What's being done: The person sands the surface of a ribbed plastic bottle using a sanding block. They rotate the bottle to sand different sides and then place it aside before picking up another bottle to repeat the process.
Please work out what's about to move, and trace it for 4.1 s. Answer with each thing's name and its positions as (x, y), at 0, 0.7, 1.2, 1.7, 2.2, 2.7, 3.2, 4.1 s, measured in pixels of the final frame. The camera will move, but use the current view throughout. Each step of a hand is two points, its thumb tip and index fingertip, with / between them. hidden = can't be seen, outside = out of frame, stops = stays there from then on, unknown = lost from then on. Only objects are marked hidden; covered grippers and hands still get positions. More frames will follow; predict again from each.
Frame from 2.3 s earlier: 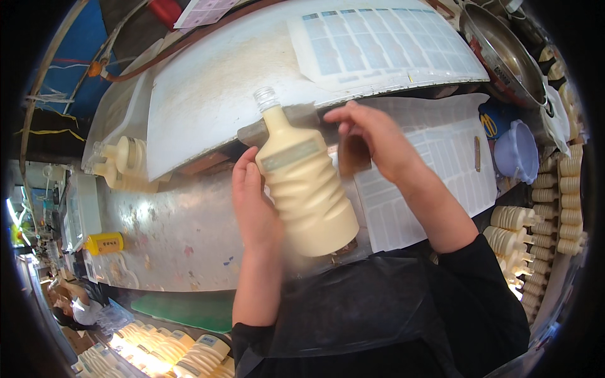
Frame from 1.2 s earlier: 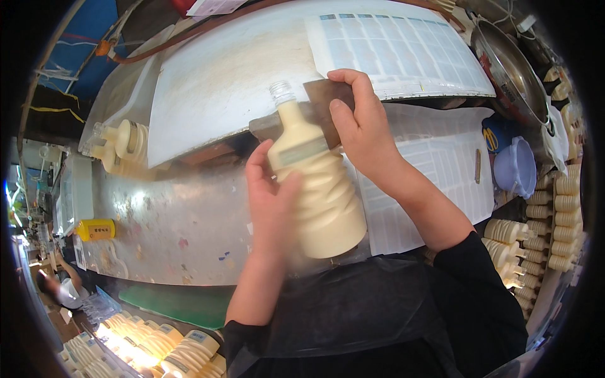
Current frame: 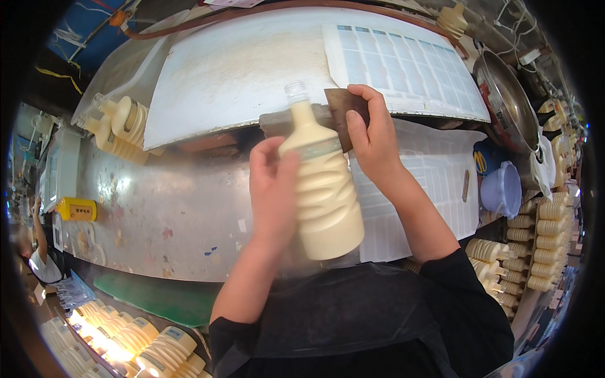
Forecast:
flat brown scraper pad: (344, 113) (347, 108) (289, 106) (309, 115) (334, 113) (341, 114) (328, 152) (344, 134)
left hand: (292, 151)/(282, 140) (278, 153)/(276, 143) (280, 152)/(286, 140) (287, 151)/(287, 142) (283, 151)/(279, 145) (275, 150)/(285, 147) (279, 168)/(280, 153) (326, 199)/(288, 150)
right hand: (351, 113)/(352, 88) (355, 110)/(356, 85) (302, 124)/(299, 87) (321, 118)/(318, 88) (344, 113)/(344, 88) (349, 115)/(352, 90) (346, 163)/(339, 151) (351, 132)/(351, 108)

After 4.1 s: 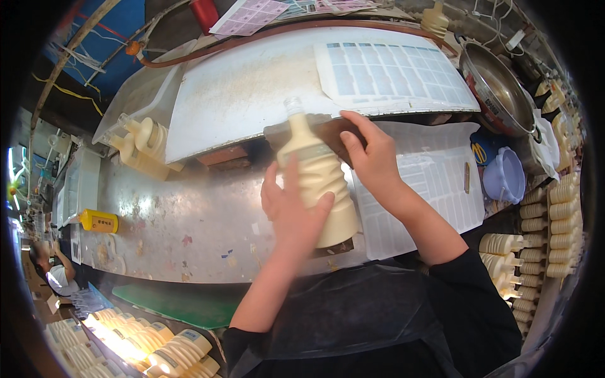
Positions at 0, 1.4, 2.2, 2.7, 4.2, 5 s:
flat brown scraper pad: (337, 137) (337, 146) (371, 190) hidden hidden (360, 252)
small blue barcode label: hidden hidden (355, 149) (376, 166) (319, 229) (324, 224)
left hand: (327, 197)/(290, 156) (310, 191)/(268, 152) (326, 210)/(276, 176) (325, 214)/(276, 178) (311, 228)/(281, 191) (316, 222)/(285, 192)
right hand: (342, 135)/(340, 115) (344, 143)/(346, 129) (370, 161)/(365, 154) (392, 203)/(383, 180) (334, 245)/(333, 239) (335, 224)/(354, 190)

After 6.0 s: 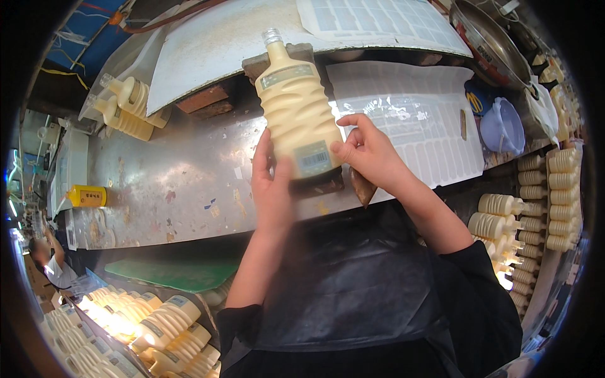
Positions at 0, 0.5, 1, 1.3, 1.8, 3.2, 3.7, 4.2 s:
flat brown scraper pad: (363, 185) (355, 188) (357, 186) (357, 186) (357, 188) (356, 189) (356, 190) (344, 133)
left hand: (293, 156)/(265, 131) (299, 160)/(269, 133) (300, 161)/(268, 131) (299, 160)/(269, 131) (302, 163)/(268, 131) (314, 163)/(271, 133) unknown
right hand: (329, 152)/(340, 125) (325, 156)/(340, 126) (325, 154)/(340, 125) (325, 156)/(341, 125) (327, 155)/(340, 126) (327, 156)/(342, 127) (325, 156)/(342, 126) (343, 133)/(341, 115)

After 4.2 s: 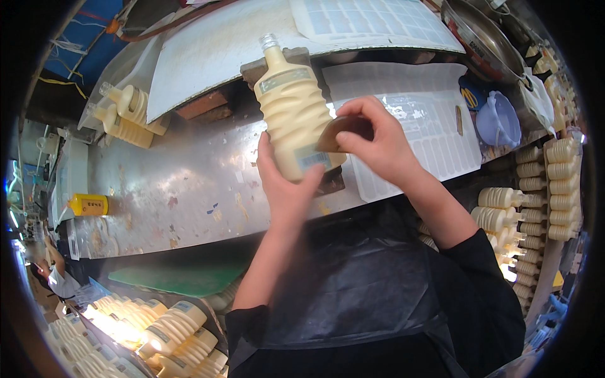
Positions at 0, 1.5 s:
flat brown scraper pad: (342, 133) (327, 136)
left hand: (318, 167)/(268, 136) (304, 153)/(264, 134)

